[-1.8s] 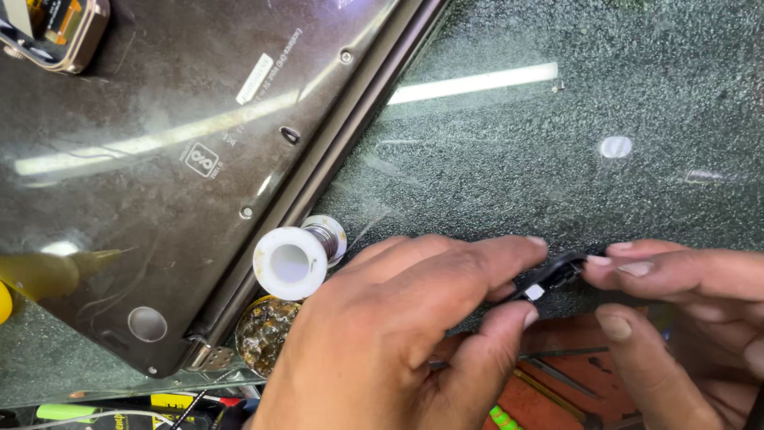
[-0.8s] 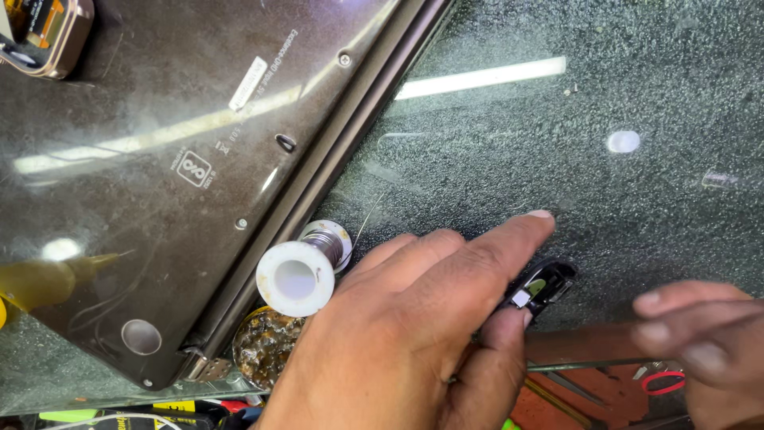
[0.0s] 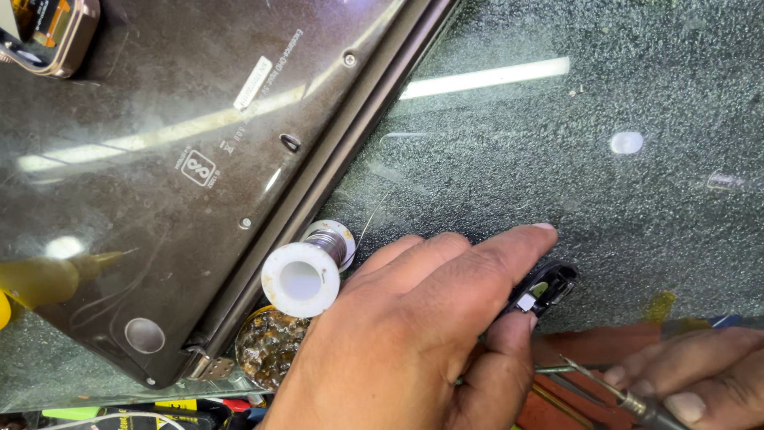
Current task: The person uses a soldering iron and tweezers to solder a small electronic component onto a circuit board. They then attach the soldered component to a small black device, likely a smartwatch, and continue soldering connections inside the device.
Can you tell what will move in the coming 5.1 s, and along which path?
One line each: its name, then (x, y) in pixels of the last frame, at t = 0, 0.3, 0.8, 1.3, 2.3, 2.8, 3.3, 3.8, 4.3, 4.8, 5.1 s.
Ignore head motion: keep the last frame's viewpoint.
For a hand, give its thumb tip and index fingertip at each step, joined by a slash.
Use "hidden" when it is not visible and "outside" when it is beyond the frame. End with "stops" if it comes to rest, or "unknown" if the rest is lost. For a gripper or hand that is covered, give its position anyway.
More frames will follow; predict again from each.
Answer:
soldering iron with dark handle: (647, 414) (633, 410) (620, 402) (615, 398) (628, 392) (624, 390) (648, 383) (699, 368) (688, 340) (734, 372) (733, 390)
left hand: (513, 330)/(538, 231) (514, 330)/(539, 232) (517, 331)/(542, 233) (516, 330)/(539, 231) (515, 329)/(538, 231) (515, 325)/(535, 226) (515, 333)/(552, 220) (528, 352)/(553, 264) (528, 352)/(570, 276) (534, 353)/(562, 269) (530, 355)/(557, 270)
right hand: (703, 415)/(684, 404) (669, 399)/(641, 399) (686, 417)/(668, 401) (650, 383)/(627, 372) (654, 371)/(616, 376) (683, 403)/(660, 380) (706, 361)/(666, 339) (552, 362)/(624, 384) (565, 359)/(628, 374) (549, 341)/(610, 402) (554, 361)/(617, 410)

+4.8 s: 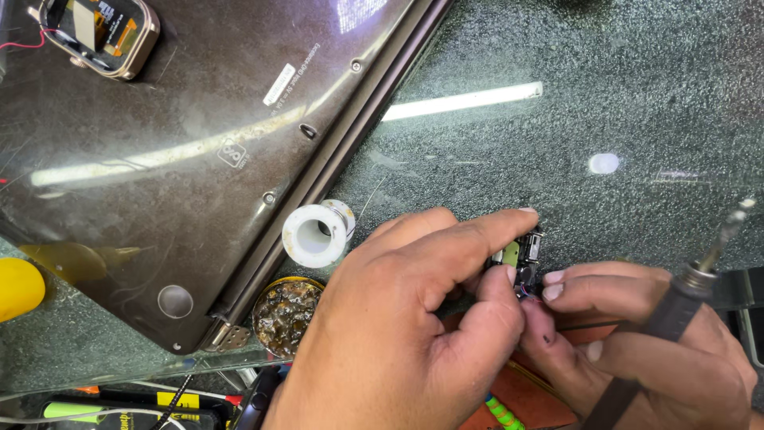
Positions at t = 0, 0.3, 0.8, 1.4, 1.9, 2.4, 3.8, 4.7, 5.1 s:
small black smartwatch housing: (518, 256) (518, 257) (510, 253) (500, 259) (499, 256) (500, 256) (500, 251) (477, 307) (460, 343)
soldering iron with dark handle: (674, 313) (675, 328) (701, 316) (729, 275) (653, 337) (722, 331) (659, 311) (689, 334) (642, 348)
left hand: (507, 286)/(526, 219) (505, 290)/(523, 223) (494, 289)/(512, 207) (497, 292)/(511, 216) (492, 287)/(505, 216) (493, 290)/(511, 216) (507, 313)/(496, 230) (489, 359)/(457, 278) (464, 361)/(472, 299)
right hand: (527, 306)/(580, 351) (532, 323)/(586, 358) (566, 326)/(630, 380) (724, 380)/(713, 329) (673, 363)/(667, 339) (632, 357)/(608, 337) (525, 353)/(608, 311) (497, 360)/(556, 297) (503, 341)/(528, 316)

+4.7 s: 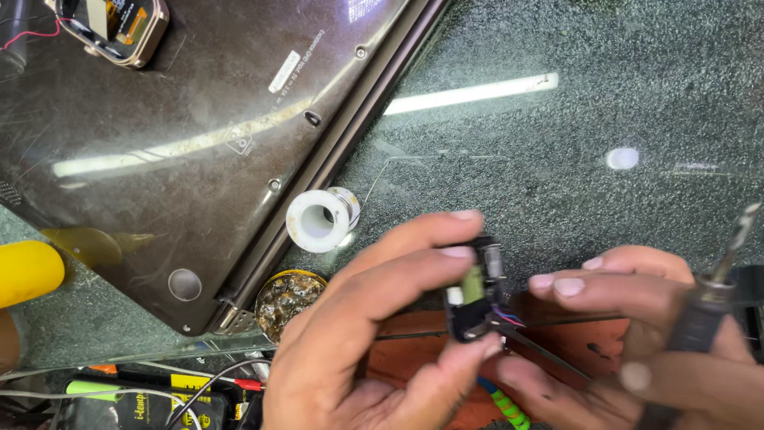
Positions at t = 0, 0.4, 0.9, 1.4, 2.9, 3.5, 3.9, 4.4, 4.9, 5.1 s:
small black smartwatch housing: (475, 287) (459, 324) (460, 327) (464, 334) hidden hidden hidden hidden hidden hidden
soldering iron with dark handle: (697, 322) (647, 335) (666, 337) (707, 207) (628, 355) (613, 357) (610, 355) (598, 354) (592, 350) (595, 346)
small circuit board: hidden (497, 326) (512, 325) (505, 313) stops
left hand: (486, 338)/(455, 258) (464, 342)/(471, 280) (472, 324)/(473, 271) (472, 304)/(469, 264) (469, 294)/(464, 270) (469, 289)/(461, 269) (467, 297)/(463, 270) stops
right hand: (500, 346)/(561, 284) (506, 327)/(531, 303) (522, 327)/(544, 301) (657, 371)/(625, 306) (676, 349)/(648, 327) (653, 349)/(633, 336) (643, 344)/(626, 332) (633, 358)/(622, 346) (621, 350)/(610, 348) (625, 358)/(620, 338)

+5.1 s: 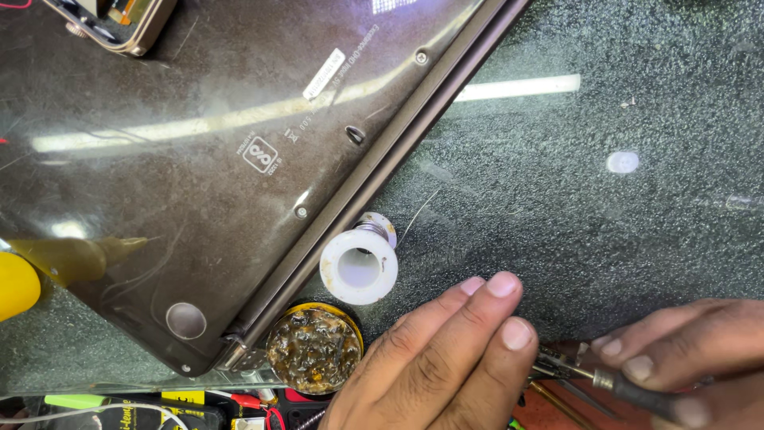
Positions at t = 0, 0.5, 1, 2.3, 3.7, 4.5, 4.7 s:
soldering iron with dark handle: (635, 393) (699, 350) (683, 332) (656, 310) (648, 309) stops
left hand: (517, 355)/(526, 326) (520, 359)/(527, 327) (515, 359)/(519, 329) (514, 370)/(524, 325) (509, 379)/(525, 326) stops
right hand: (668, 409)/(668, 390) (744, 360)/(725, 302) (725, 319)/(733, 244) (662, 328)/(662, 233) (643, 316)/(652, 244) (649, 323)/(655, 248) (649, 317)/(661, 249)

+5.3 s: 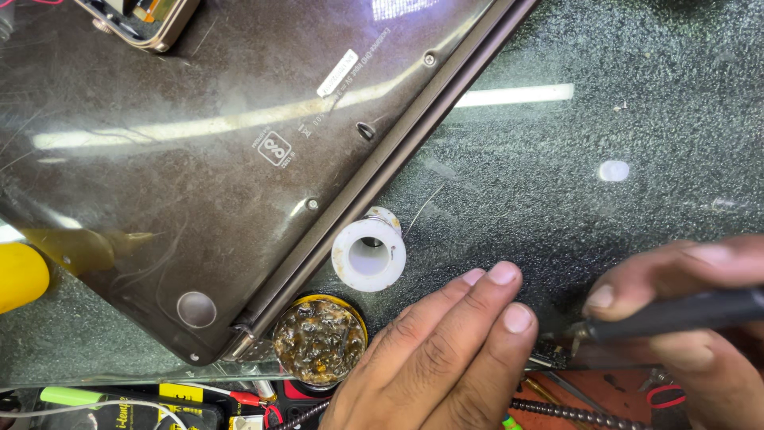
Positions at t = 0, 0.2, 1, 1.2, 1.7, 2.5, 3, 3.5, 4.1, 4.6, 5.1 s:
soldering iron with dark handle: (663, 317) (669, 343) (676, 346) (693, 344) (708, 340) (680, 327) (667, 316) (659, 312) (655, 310) (656, 299) (645, 297)
right hand: (666, 327)/(677, 254) (674, 348)/(666, 285) (712, 375)/(702, 314) (716, 376)/(706, 317) (713, 356)/(709, 293) (695, 327)/(711, 270) (678, 323)/(697, 262) (667, 319)/(684, 259) (671, 321)/(687, 261) (661, 306)/(685, 247) (651, 296)/(676, 244)

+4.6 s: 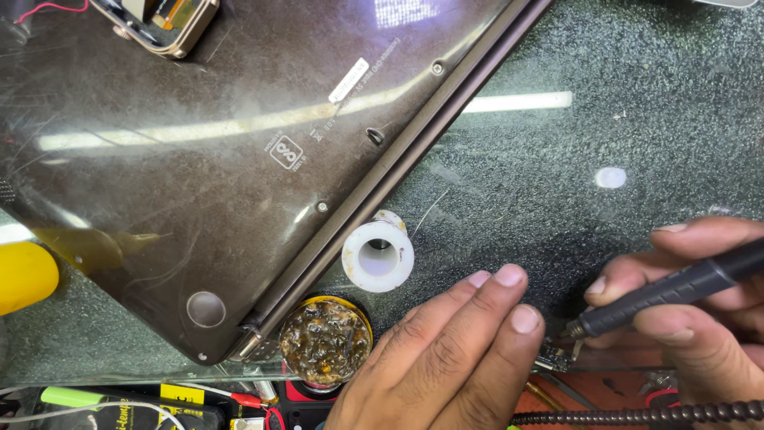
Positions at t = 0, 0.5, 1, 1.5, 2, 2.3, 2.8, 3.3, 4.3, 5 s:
small black smartwatch housing: hidden hidden hidden hidden hidden hidden hidden (526, 387) (513, 376) (507, 369)
soldering iron with dark handle: (652, 297) (642, 296) (639, 296) (639, 296) (640, 297) (640, 297) (695, 322) (645, 378) (629, 363) (625, 367)
small circuit board: (555, 358) (555, 358) (555, 358) (555, 358) (555, 358) (555, 358) (555, 358) (545, 365) (544, 363) (540, 361)
left hand: (521, 355)/(533, 315) (517, 360)/(532, 314) (515, 358)/(532, 313) (515, 362)/(532, 313) (515, 364)/(533, 314) (514, 364)/(532, 316) (513, 362)/(528, 315) (504, 376)/(524, 319) (509, 379)/(509, 308) (500, 374)/(501, 303)
right hand: (657, 304)/(680, 247) (647, 295)/(672, 245) (641, 292)/(660, 238) (639, 302)/(659, 244) (639, 299)/(659, 241) (643, 302)/(663, 245) (733, 382)/(742, 326) (552, 401)/(598, 422) (536, 378)/(544, 350) (538, 382)/(545, 348)

